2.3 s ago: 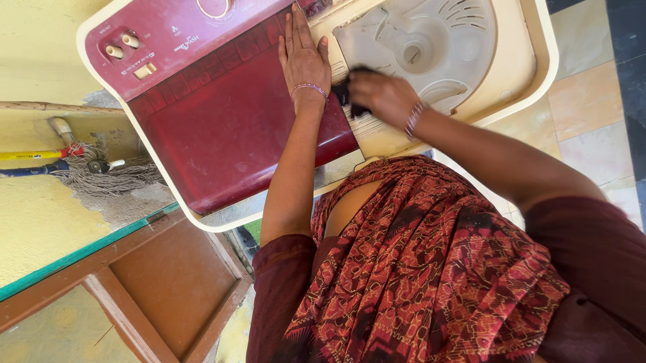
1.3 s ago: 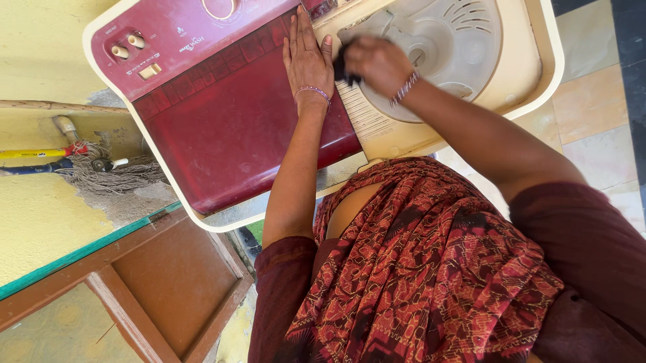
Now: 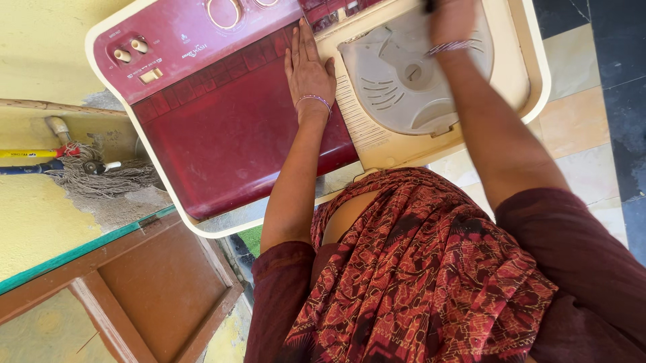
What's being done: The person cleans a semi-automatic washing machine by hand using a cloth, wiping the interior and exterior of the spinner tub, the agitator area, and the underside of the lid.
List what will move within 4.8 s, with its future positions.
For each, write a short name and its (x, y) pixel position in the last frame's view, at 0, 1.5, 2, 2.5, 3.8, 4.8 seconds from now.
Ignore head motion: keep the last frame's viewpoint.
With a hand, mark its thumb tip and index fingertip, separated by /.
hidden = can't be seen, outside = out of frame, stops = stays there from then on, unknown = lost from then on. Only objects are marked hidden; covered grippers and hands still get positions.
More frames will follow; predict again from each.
black cloth: hidden hidden (442, 2) hidden (396, 53) (402, 57)

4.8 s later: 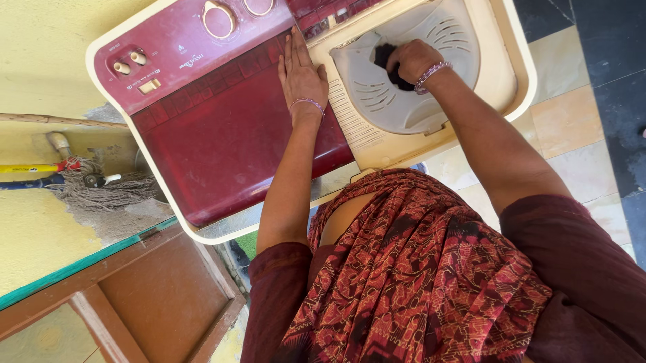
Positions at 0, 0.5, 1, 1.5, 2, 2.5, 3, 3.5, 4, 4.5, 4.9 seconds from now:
black cloth: (392, 64) (385, 63) (376, 66) (349, 116) (340, 109) (365, 145) (386, 146) (430, 125) (376, 148) (462, 36) (433, 5)
left hand: (321, 67)/(294, 31) (320, 68)/(294, 32) (321, 67)/(293, 30) (320, 66)/(292, 30) (317, 62)/(292, 31) (318, 66)/(292, 35) (354, 112)/(345, 77) (355, 115)/(354, 94) (356, 112)/(355, 97) (361, 107)/(352, 87) (368, 109)/(352, 80)
right hand: (404, 67)/(387, 68) (400, 73)/(389, 71) (381, 78)/(368, 72) (362, 146)/(339, 116) (344, 123)/(324, 87) (369, 152)/(348, 133) (395, 152)/(378, 148) (439, 124)/(427, 126) (387, 149)/(379, 151) (476, 38)/(462, 33) (441, 12)/outside

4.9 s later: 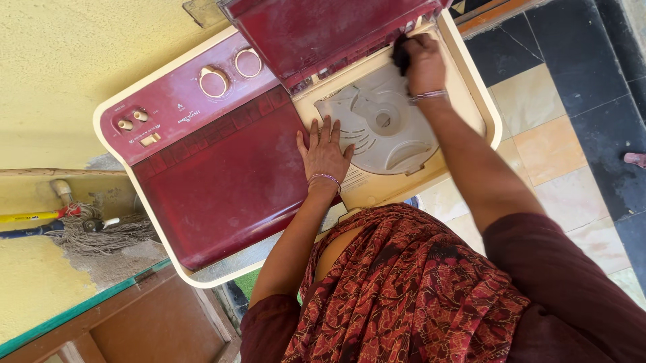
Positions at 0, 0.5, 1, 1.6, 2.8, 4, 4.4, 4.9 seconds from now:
black cloth: (402, 54) (346, 76) (302, 64) (331, 50) outside outside (399, 17) outside
left hand: (352, 146)/(336, 121) (353, 146)/(337, 121) (353, 144)/(337, 120) (342, 123)/(321, 91) (256, 52)/(224, 10) (259, 57)/(223, 20) (257, 55)/(223, 17) (254, 52)/(219, 17)
right hand: (409, 60)/(400, 50) (358, 82)/(345, 75) (321, 75)/(300, 70) (342, 54)/(325, 33) outside outside (384, 15)/outside (373, 12)/outside

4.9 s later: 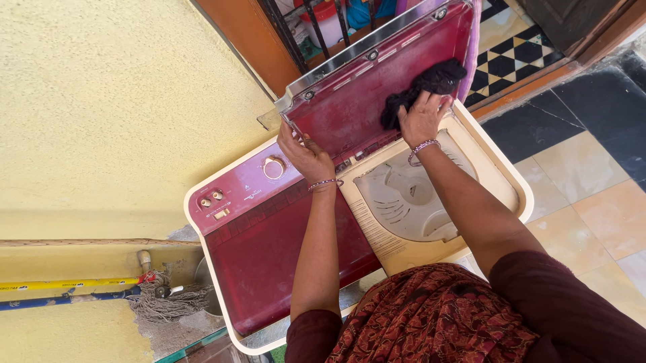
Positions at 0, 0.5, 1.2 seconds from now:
black cloth: (424, 89) (416, 115) (343, 168)
left hand: (305, 139)/(283, 119) (306, 143)/(282, 118) (319, 143)/(295, 128)
right hand: (397, 107)/(427, 81) (395, 132)/(416, 111) (347, 165)/(334, 154)

